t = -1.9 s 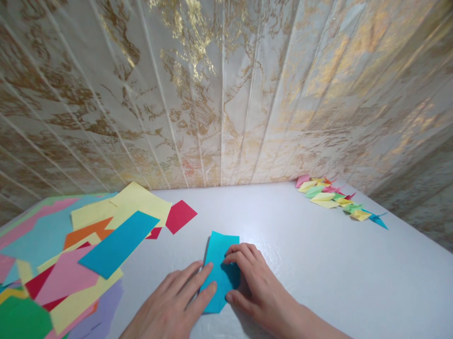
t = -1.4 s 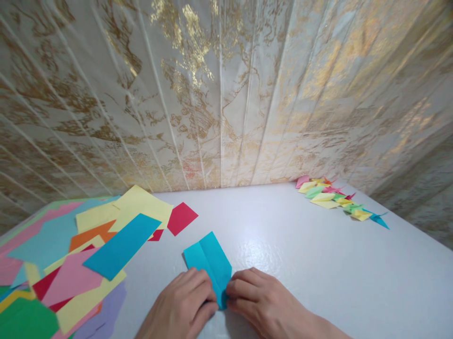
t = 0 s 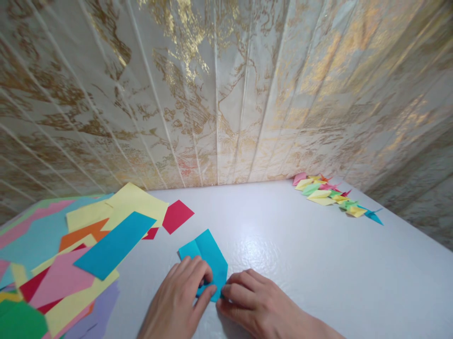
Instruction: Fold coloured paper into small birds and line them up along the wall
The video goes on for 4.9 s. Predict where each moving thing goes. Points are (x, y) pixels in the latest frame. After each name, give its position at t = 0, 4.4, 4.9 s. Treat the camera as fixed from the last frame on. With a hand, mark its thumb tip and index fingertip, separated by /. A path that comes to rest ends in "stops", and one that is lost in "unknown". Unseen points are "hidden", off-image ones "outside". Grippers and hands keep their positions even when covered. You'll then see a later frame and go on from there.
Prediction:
left hand: (210, 282)/(206, 288) (200, 323)/(205, 296) (197, 302)/(208, 288)
right hand: (223, 316)/(220, 311) (228, 309)/(219, 313) (235, 297)/(209, 299)

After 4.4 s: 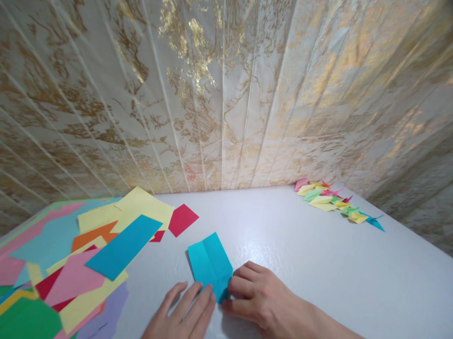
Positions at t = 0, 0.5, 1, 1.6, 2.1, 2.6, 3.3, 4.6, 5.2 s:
blue origami paper: (211, 266) (209, 264) (210, 265) (207, 260) (208, 257) (208, 258) (202, 260) (212, 261) (212, 260)
left hand: (206, 323)/(210, 299) (203, 303)/(213, 291) (204, 293)/(213, 289) (206, 289)/(208, 294) (200, 275)/(200, 288) (202, 277)/(203, 279) (177, 283)/(194, 254) (203, 302)/(218, 292) (202, 304)/(223, 289)
right hand: (233, 311)/(224, 315) (240, 299)/(215, 300) (242, 292)/(219, 273) (229, 277)/(215, 277) (224, 271)/(213, 260) (224, 275)/(213, 259) (209, 279)/(207, 273) (225, 283)/(227, 283) (228, 282)/(230, 284)

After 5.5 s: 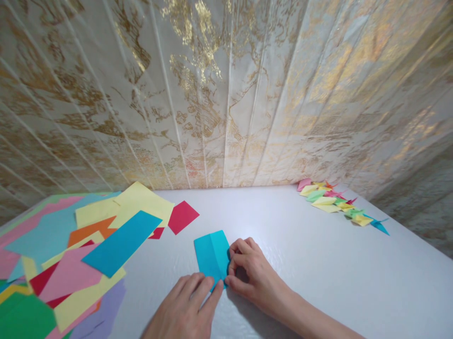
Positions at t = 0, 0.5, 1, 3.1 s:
blue origami paper: (212, 258) (212, 257) (214, 258) (221, 286)
right hand: (227, 280)/(230, 283) (227, 280)/(231, 283) (238, 283)/(227, 271) (203, 275)/(209, 272)

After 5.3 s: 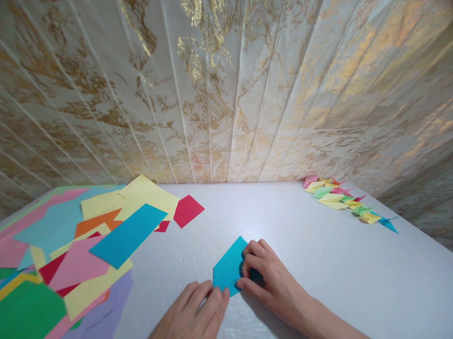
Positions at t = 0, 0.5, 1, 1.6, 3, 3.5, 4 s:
blue origami paper: (230, 268) (230, 268) (231, 267) (221, 263) (211, 277) (220, 286) (221, 287)
left hand: (216, 311)/(227, 298) (219, 309)/(228, 298) (219, 310)/(229, 296) (226, 312)/(233, 291) unknown
right hand: (238, 280)/(245, 283) (241, 280)/(246, 281) (247, 286)/(241, 275) (248, 273)/(244, 272) (236, 298)/(234, 306) (240, 294)/(229, 298) (238, 295)/(224, 300)

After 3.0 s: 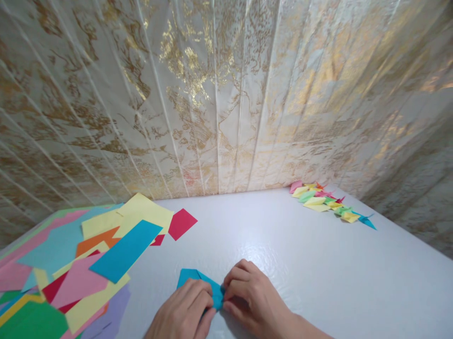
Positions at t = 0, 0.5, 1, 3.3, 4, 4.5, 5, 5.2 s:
blue origami paper: (203, 284) (212, 293) (213, 294) (205, 283) (207, 282) (209, 278) stops
right hand: (227, 303)/(225, 310) (231, 299)/(220, 303) (228, 299)/(215, 305) (227, 319)/(217, 320) (225, 293)/(217, 300) (222, 296)/(221, 301) (224, 289)/(217, 281) (222, 289)/(219, 294)

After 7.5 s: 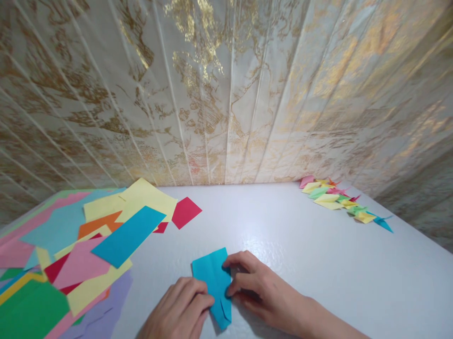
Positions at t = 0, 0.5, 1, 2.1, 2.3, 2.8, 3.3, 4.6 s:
blue origami paper: (214, 284) (214, 284) (215, 279) (215, 273) stops
right hand: (242, 297)/(227, 306) (241, 307)/(222, 307) (235, 300)/(224, 303) (229, 288)/(227, 281) (224, 290)/(221, 282) (250, 292)/(221, 278) (234, 302)/(217, 291) (225, 286)/(226, 283)

